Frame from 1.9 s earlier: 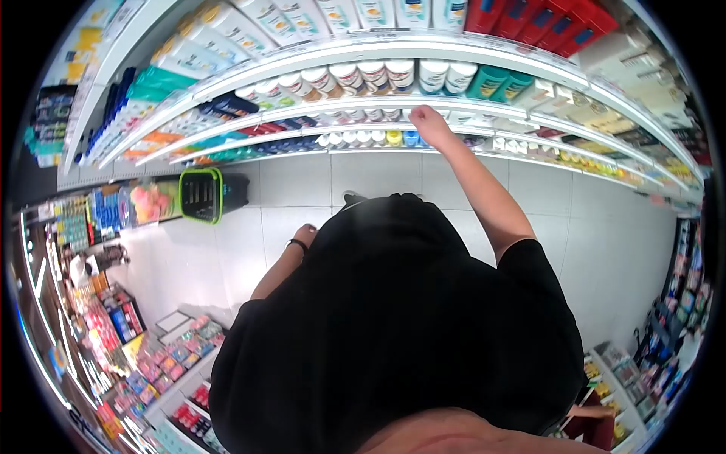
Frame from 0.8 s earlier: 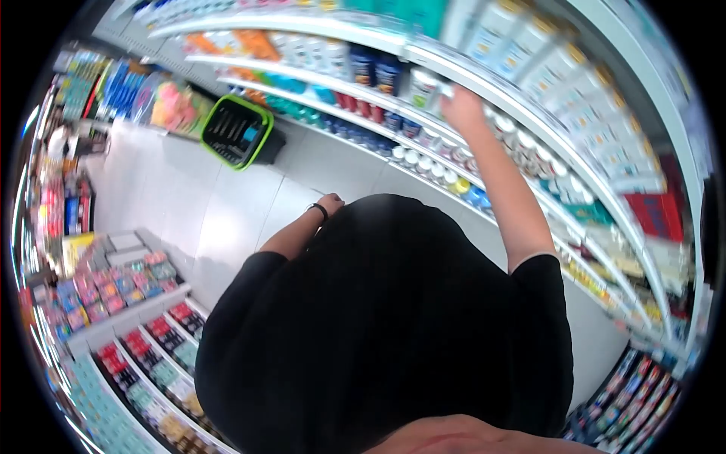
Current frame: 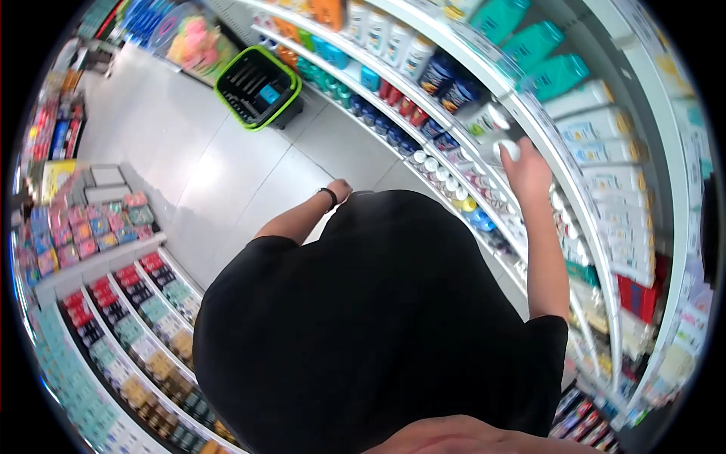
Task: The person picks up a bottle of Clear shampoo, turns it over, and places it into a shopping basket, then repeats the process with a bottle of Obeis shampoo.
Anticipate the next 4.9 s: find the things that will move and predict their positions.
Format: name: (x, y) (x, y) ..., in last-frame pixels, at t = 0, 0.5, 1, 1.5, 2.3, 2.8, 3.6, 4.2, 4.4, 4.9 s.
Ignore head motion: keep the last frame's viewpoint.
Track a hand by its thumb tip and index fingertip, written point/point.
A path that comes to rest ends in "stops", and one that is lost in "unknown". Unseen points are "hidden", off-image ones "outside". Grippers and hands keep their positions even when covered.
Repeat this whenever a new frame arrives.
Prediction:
white Clear shampoo pump bottle with lime label: (497, 151) (489, 210) (477, 202) (469, 200) (480, 195) (468, 218) (471, 233) (447, 293) (426, 315) (406, 323)
left hand: (351, 189)/(348, 189) (503, 168)/(520, 242) (480, 161)/(503, 220) (468, 158)/(506, 225) (501, 190)/(512, 198) (475, 249)/(481, 206) (480, 271)/(486, 224) (453, 282)/(486, 314) (424, 303)/(460, 315) (398, 320)/(440, 335)
right hand: (503, 151)/(523, 151) (559, 159)/(543, 162) (516, 203)/(504, 195) (520, 205)/(500, 189) (530, 217)/(506, 193) (520, 218)/(486, 190) (521, 247)/(496, 219) (452, 349)/(474, 334) (444, 349)/(462, 340) (488, 432)/(457, 434)

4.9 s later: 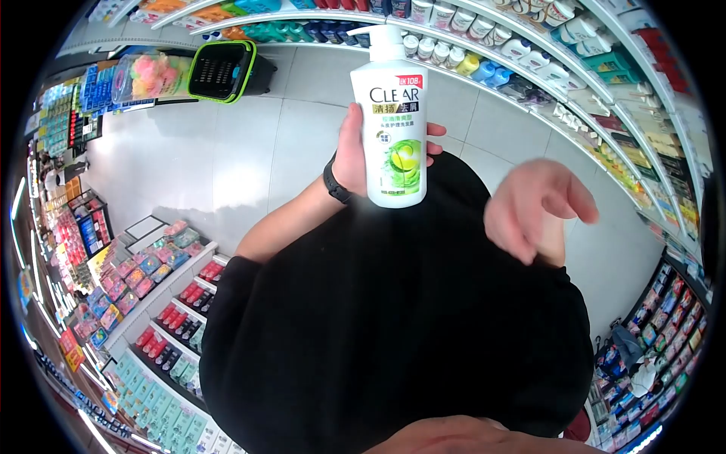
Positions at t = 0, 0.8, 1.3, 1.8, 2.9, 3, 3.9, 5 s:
white Clear shampoo pump bottle with lime label: (392, 127) (216, 123) (168, 150) (153, 117) (130, 38) (129, 39) (122, 48) (117, 47)
left hand: (344, 94)/(424, 99) (183, 123)/(228, 90) (148, 155)/(172, 122) (139, 129)/(153, 100) (122, 40)/(138, 22) (122, 40)/(135, 24) (126, 40)/(136, 32) (114, 45)/(124, 35)
right hand: (596, 217)/(534, 243) (181, 171)/(194, 188) (131, 169)/(143, 191) (131, 114)/(128, 107) (121, 32)/(118, 29) (121, 42)/(119, 32) (115, 66)/(111, 54) (115, 62)/(118, 42)

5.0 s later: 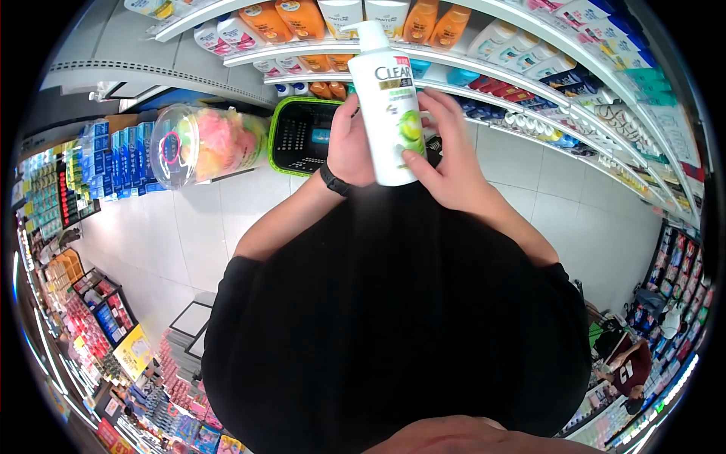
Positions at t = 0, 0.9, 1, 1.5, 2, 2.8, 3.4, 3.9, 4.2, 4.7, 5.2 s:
white Clear shampoo pump bottle with lime label: (389, 112) (424, 120) (428, 120) (429, 118) (429, 125) (480, 62) outside hidden hidden hidden hidden
left hand: (350, 94)/(409, 88) (354, 160)/(350, 165) (341, 167)/(336, 182) (339, 163)/(343, 171) (346, 150)/(347, 171) (425, 101)/(434, 60) outside unknown
right hand: (403, 158)/(414, 105) (436, 140)/(397, 123) (441, 139)/(398, 127) (441, 134)/(400, 126) (446, 134)/(400, 131) (508, 72)/(477, 41) (441, 118)/(432, 113) (433, 129)/(427, 125) (427, 130)/(421, 127) (425, 134)/(421, 132) (422, 133)/(417, 131)

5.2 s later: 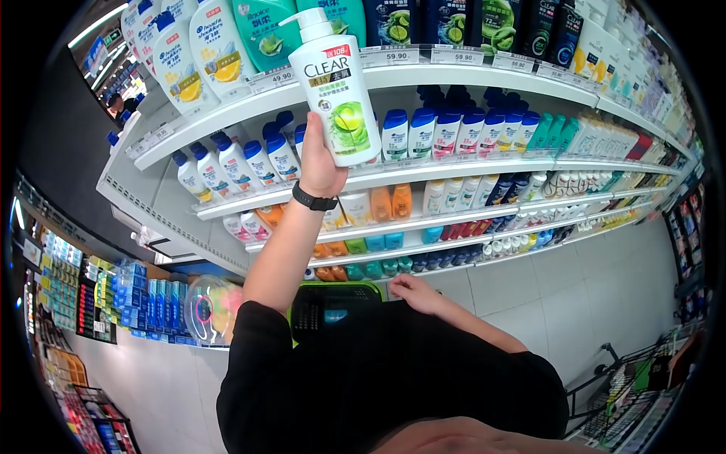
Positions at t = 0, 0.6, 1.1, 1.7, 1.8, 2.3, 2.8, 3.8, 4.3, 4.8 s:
white Clear shampoo pump bottle with lime label: (336, 96) (342, 96) (342, 101) (348, 117) (351, 122) (367, 199) (355, 260) (291, 285) (305, 338) (292, 373)
left hand: (316, 111)/(346, 98) (308, 110)/(346, 95) (308, 116)/(342, 100) (321, 130)/(353, 118) (324, 135)/(355, 123) (362, 225)/(374, 202) (352, 299)/(351, 263) (316, 289)/(292, 299) (324, 348)/(307, 349) (272, 402)/(287, 389)
right hand: (391, 287)/(390, 287) (390, 286)/(389, 286) (390, 288)/(389, 287) (390, 288)/(389, 288) (390, 289)/(389, 288) (395, 266)/(389, 272) (364, 257)/(360, 247) (289, 272)/(279, 278) (271, 314)/(267, 322) (274, 332)/(279, 339)

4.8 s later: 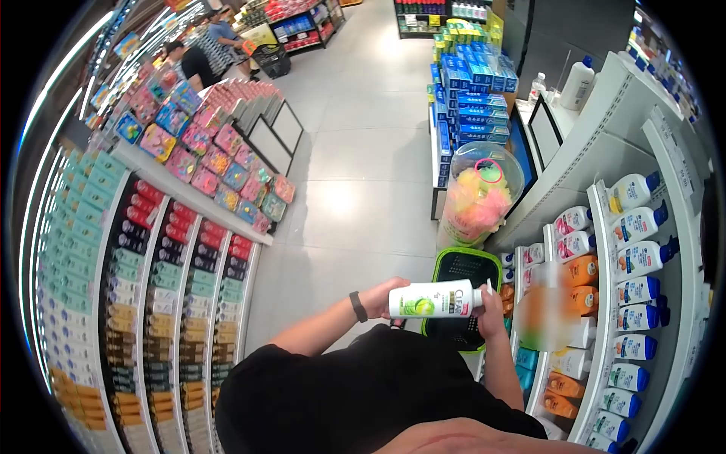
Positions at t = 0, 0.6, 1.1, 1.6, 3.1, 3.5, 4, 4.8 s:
white Clear shampoo pump bottle with lime label: (436, 300) (455, 310) (466, 328) (452, 319) (446, 305) stops
black shopping basket with green rim and handle: (463, 299) (463, 299) (463, 299) (463, 299) (463, 299) (463, 299) (460, 298) (481, 311)
left hand: (407, 281)/(422, 298) (443, 279)/(437, 287) (406, 336)/(399, 325) (414, 345)/(407, 330) unknown
right hand: (486, 292)/(476, 293) (474, 305)/(468, 318) (476, 320)/(467, 325) (458, 311)/(457, 319) (451, 314)/(451, 317) (462, 266)/(466, 259) (473, 260)/(474, 256) (477, 329)/(481, 327)

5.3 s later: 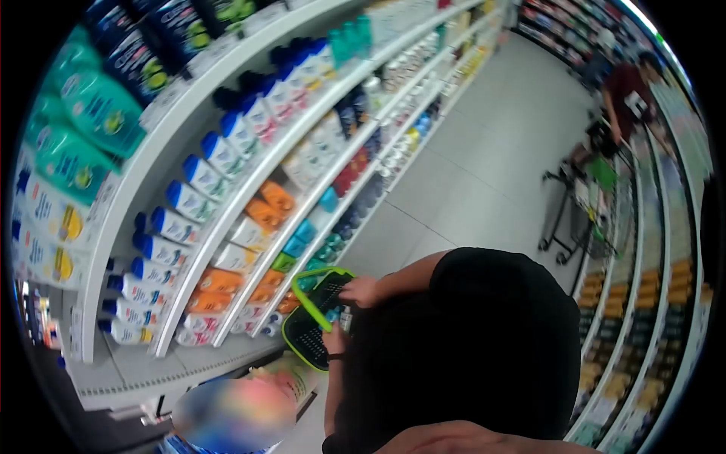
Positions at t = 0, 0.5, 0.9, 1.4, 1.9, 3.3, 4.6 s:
black shopping basket with green rim and handle: (322, 318) (344, 325) (355, 319) (386, 293) (384, 280) (437, 142) (450, 114)
left hand: (335, 320)/(338, 325) (343, 310)/(346, 317) (355, 277)/(354, 283) (390, 260)/(391, 270) (414, 256)/(416, 263) (466, 141)/(462, 144) (473, 95)/(471, 98)
right hand: (359, 304)/(341, 297) (511, 298)/(513, 296) (502, 327)/(502, 325) (511, 273)/(510, 275) (650, 149)/(645, 136) (567, 151)/(569, 156) (547, 92)/(548, 96)

